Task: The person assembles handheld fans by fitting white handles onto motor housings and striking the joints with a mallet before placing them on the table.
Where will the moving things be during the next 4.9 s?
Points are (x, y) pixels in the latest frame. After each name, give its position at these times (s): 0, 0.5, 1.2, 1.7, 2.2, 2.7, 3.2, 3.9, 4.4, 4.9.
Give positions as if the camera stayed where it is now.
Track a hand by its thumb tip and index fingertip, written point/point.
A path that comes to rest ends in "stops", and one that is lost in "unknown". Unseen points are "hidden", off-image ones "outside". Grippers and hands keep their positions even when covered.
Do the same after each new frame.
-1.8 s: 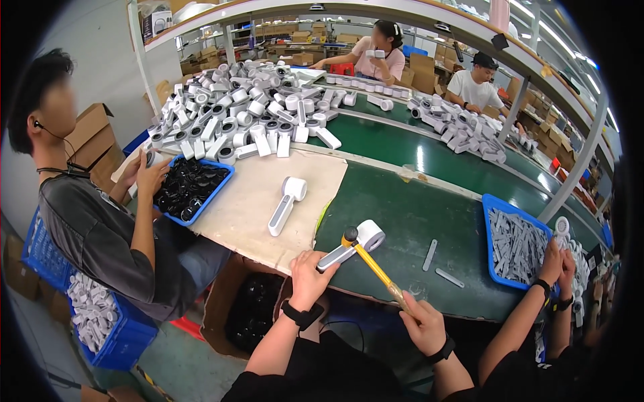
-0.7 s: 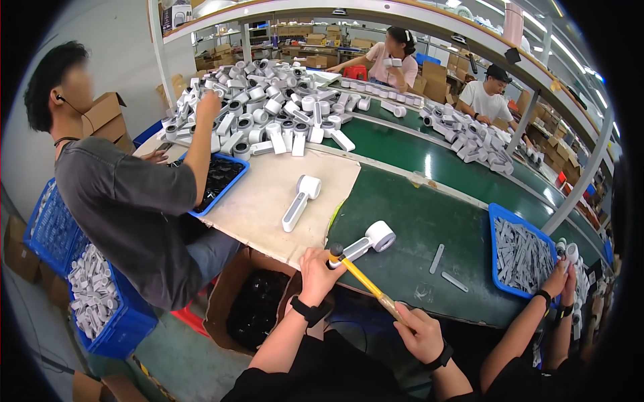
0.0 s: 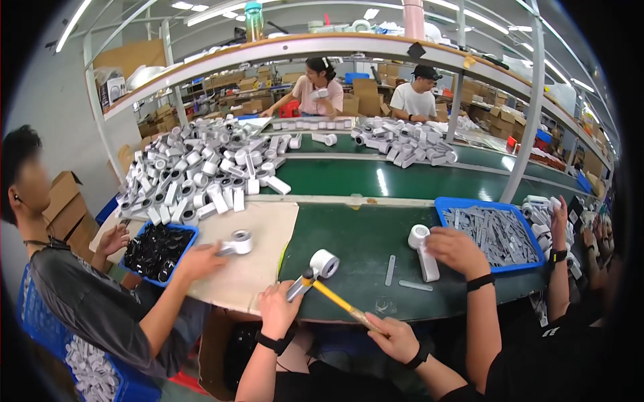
yellow-handled mallet: (337, 299) (375, 300) (422, 292) (385, 299) (355, 295) (351, 295) (346, 294) (329, 310) stops
white handheld fan: (313, 274) (217, 258) stops
white handheld fan: (424, 251) (424, 251) (413, 236) (344, 261) (329, 278) stops
left hand: (297, 293)/(290, 285) (290, 269)/(283, 253) (419, 275)/(415, 259) (330, 278)/(326, 263) (317, 292)/(310, 287) (320, 292)/(312, 286) (312, 299)/(303, 292) stops
right hand: (372, 336)/(369, 314) (391, 345)/(399, 323) (426, 342)/(438, 323) (399, 348)/(407, 326) (389, 336)/(388, 314) (387, 335)/(383, 313) (382, 338)/(377, 317) (375, 342)/(366, 323) stops

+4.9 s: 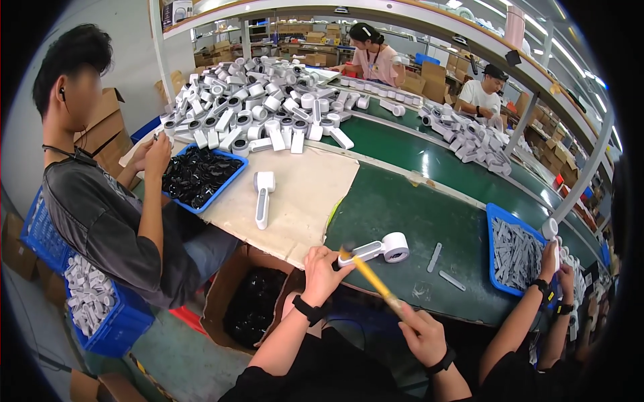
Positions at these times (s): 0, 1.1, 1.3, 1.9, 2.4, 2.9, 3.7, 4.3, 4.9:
yellow-handled mallet: (373, 279) (402, 271) (415, 265) (404, 260) (381, 276) (391, 265) (384, 266) (370, 285) (440, 287)
white handheld fan: (376, 250) (373, 251) (370, 253) (359, 245) (360, 243) (362, 244) (362, 245) (366, 244) (286, 199)
left hand: (350, 267)/(341, 256) (350, 267)/(343, 254) (351, 260)/(351, 252) (343, 264)/(339, 255) (344, 265)/(338, 256) (346, 265)/(339, 257) (346, 264)/(339, 256) (342, 266)/(336, 256) (378, 244)/(381, 223)
right hand: (402, 325)/(405, 302) (415, 318)/(422, 296) (420, 320)/(432, 297) (416, 323)/(425, 297) (405, 322)/(407, 299) (408, 322)/(414, 299) (404, 320)/(407, 297) (396, 330)/(399, 308) (431, 341)/(447, 321)

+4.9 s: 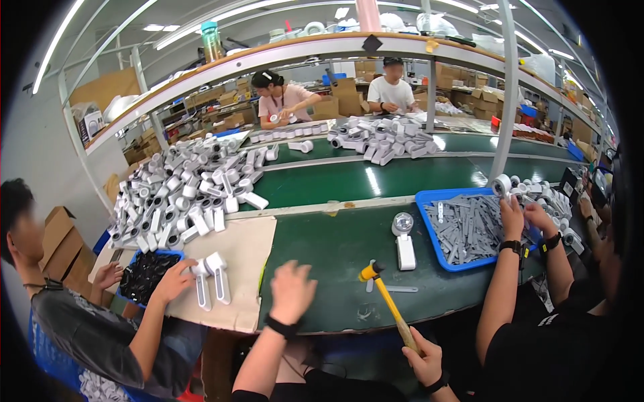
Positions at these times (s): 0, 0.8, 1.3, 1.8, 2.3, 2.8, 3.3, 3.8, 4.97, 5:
yellow-handled mallet: (388, 299) (406, 298) (338, 314) (327, 308) (322, 316) (319, 309) (313, 318) (332, 304) (319, 296) (318, 296)
white handheld fan: (404, 241) (368, 232) (305, 291) (299, 296) (299, 295) (295, 298) (298, 295) (297, 296) (276, 301) (276, 300)
left hand: (312, 285)/(306, 267) (355, 250)/(355, 241) (299, 307)/(293, 297) (298, 311)/(292, 304) (298, 313)/(289, 304) (297, 315)/(285, 311) (297, 316)/(286, 311) (297, 316)/(287, 311) (281, 318)/(272, 313) (281, 318)/(272, 314)
right hand: (404, 351)/(411, 327) (411, 352)/(420, 328) (373, 356)/(372, 333) (370, 347)/(362, 326) (365, 351)/(355, 330) (360, 351)/(349, 333) (361, 354)/(348, 335) (374, 343)/(367, 323) (356, 343)/(349, 321) (355, 342)/(348, 321)

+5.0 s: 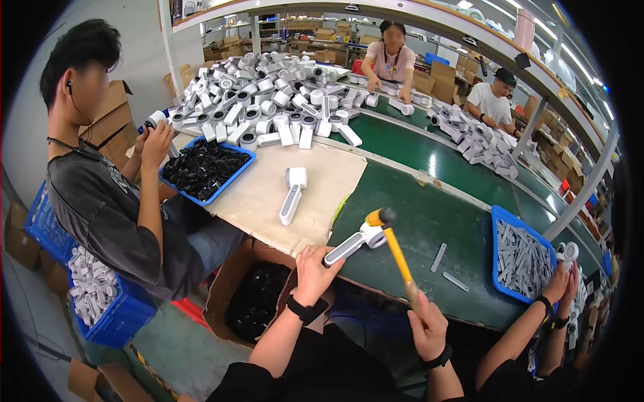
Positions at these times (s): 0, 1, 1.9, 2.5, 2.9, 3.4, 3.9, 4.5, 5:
yellow-handled mallet: (399, 255) (383, 262) (407, 278) (469, 289) (468, 288) (416, 277) (407, 267) (402, 267) (383, 274)
white handheld fan: (355, 242) (356, 243) (301, 199) stops
white handheld fan: hidden hidden (475, 247) (463, 243) (446, 219) (388, 246) (384, 249) stops
left hand: (341, 261)/(335, 253) (341, 261)/(332, 254) (306, 208)/(305, 190) (468, 288)/(468, 270) (443, 248)/(446, 233) (367, 254)/(364, 242) (365, 261)/(360, 251) (356, 266)/(349, 254) (356, 267)/(347, 256)
right hand: (409, 314)/(417, 291) (400, 316)/(404, 294) (409, 329)/(422, 308) (450, 344)/(468, 325) (450, 342)/(467, 323) (419, 333)/(431, 309) (417, 323)/(426, 300) (416, 323)/(423, 299) (407, 325)/(411, 302)

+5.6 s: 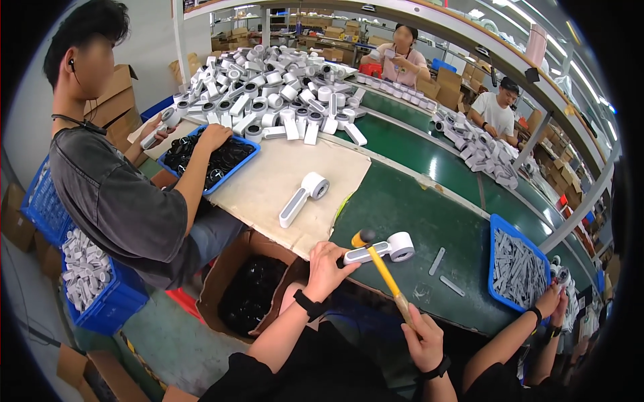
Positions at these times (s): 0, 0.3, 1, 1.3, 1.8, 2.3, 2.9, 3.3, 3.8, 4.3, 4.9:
yellow-handled mallet: (384, 271) (384, 278) (409, 267) (415, 267) (380, 270) (359, 284) (399, 260) (400, 275) (411, 264) (396, 258) (400, 253)
white handheld fan: (380, 250) (381, 249) (380, 249) (376, 244) (364, 241) (366, 241) (365, 244) (343, 219) (305, 200) stops
left hand: (355, 265)/(347, 255) (355, 265)/(349, 254) (360, 261)/(354, 245) (345, 243)/(352, 244) (346, 263)/(340, 252) (347, 262)/(338, 252) (352, 260)/(345, 245) (332, 233)/(327, 223) (338, 231)/(333, 227) (361, 250)/(348, 258) (359, 251)/(346, 260)
right hand: (403, 328)/(408, 305) (407, 329)/(412, 306) (417, 323)/(426, 300) (420, 326)/(432, 303) (403, 322)/(408, 300) (389, 331)/(391, 308) (411, 314)/(419, 292) (406, 327)/(417, 306) (412, 313)/(422, 295) (409, 301)/(412, 281) (408, 302)/(412, 280)

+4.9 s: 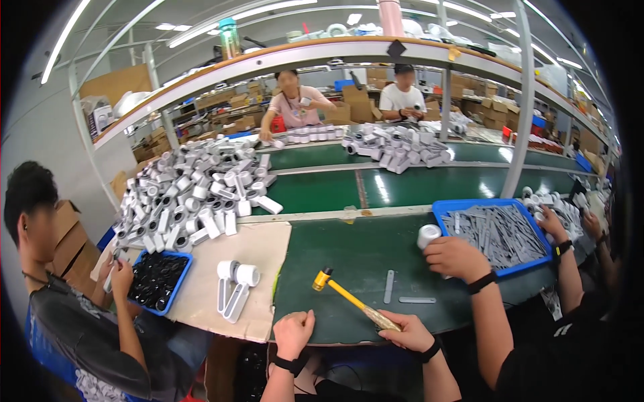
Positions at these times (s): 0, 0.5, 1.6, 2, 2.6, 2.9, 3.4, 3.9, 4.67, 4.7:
yellow-handled mallet: (350, 297) (370, 295) (418, 302) (374, 314) (364, 311) (356, 317) (342, 331) (339, 331) (350, 324) (352, 322)
white handheld fan: (432, 243) (432, 243) (388, 247) (336, 301) (312, 310) (311, 311) stops
left hand: (312, 313)/(304, 325) (363, 309)/(358, 309) (357, 266)/(355, 254) (317, 320)/(312, 305) (321, 322)/(314, 313) stops
right hand: (381, 336)/(377, 314) (389, 345)/(395, 319) (422, 357)/(434, 331) (396, 360)/(402, 334) (399, 358)/(396, 335) (399, 356)/(394, 333) (390, 365)/(380, 344) (388, 364)/(378, 344) (394, 360)/(388, 338) (396, 358)/(390, 336)

